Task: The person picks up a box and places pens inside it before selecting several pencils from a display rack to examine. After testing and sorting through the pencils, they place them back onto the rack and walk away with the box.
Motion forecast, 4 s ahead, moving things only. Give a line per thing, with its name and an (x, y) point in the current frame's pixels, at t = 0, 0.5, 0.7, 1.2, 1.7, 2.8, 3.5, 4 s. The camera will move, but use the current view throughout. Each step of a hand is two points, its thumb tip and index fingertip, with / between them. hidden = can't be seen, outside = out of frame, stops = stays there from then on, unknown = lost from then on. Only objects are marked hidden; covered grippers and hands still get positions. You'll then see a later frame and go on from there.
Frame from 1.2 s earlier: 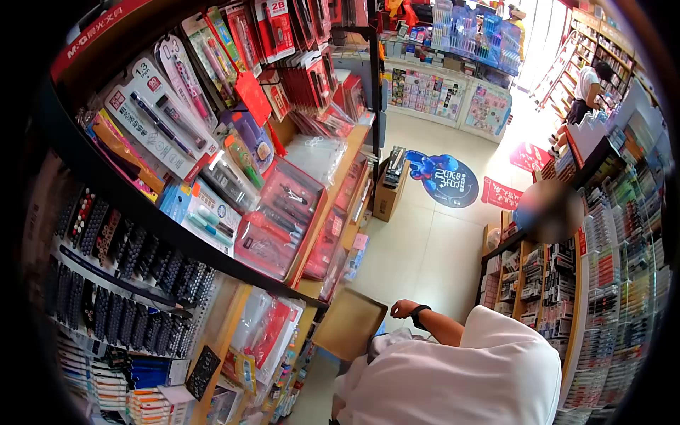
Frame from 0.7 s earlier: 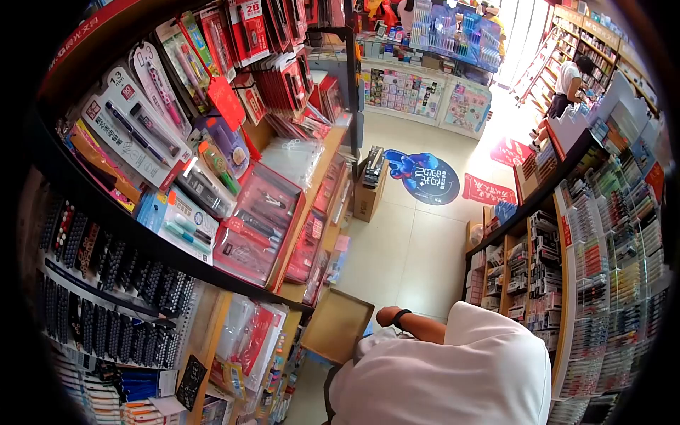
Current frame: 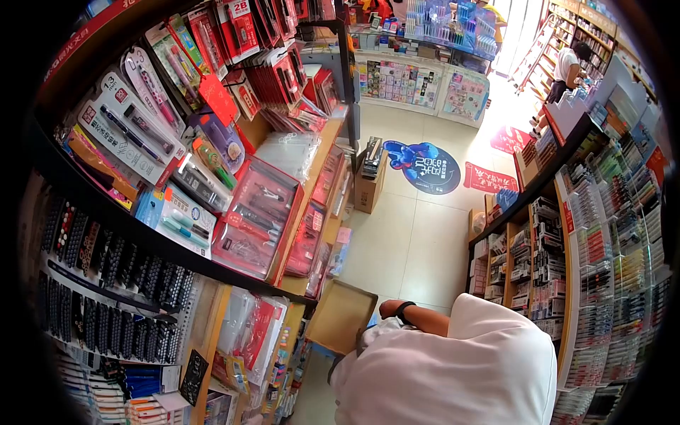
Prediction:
black smartphone: hidden outside outside outside outside (344, 409) hidden hidden
left hand: (326, 362)/(334, 366) outside/(323, 424) outside/(298, 418) outside/(302, 418) outside/(358, 420) (358, 408)/(341, 397) (367, 420)/(360, 409) outside/(390, 420)
right hand: (382, 319)/(381, 317) (378, 313)/(375, 310) (386, 309)/(384, 311) (382, 312)/(382, 312) (382, 315)/(383, 315) outside outside (452, 347)/(450, 343)

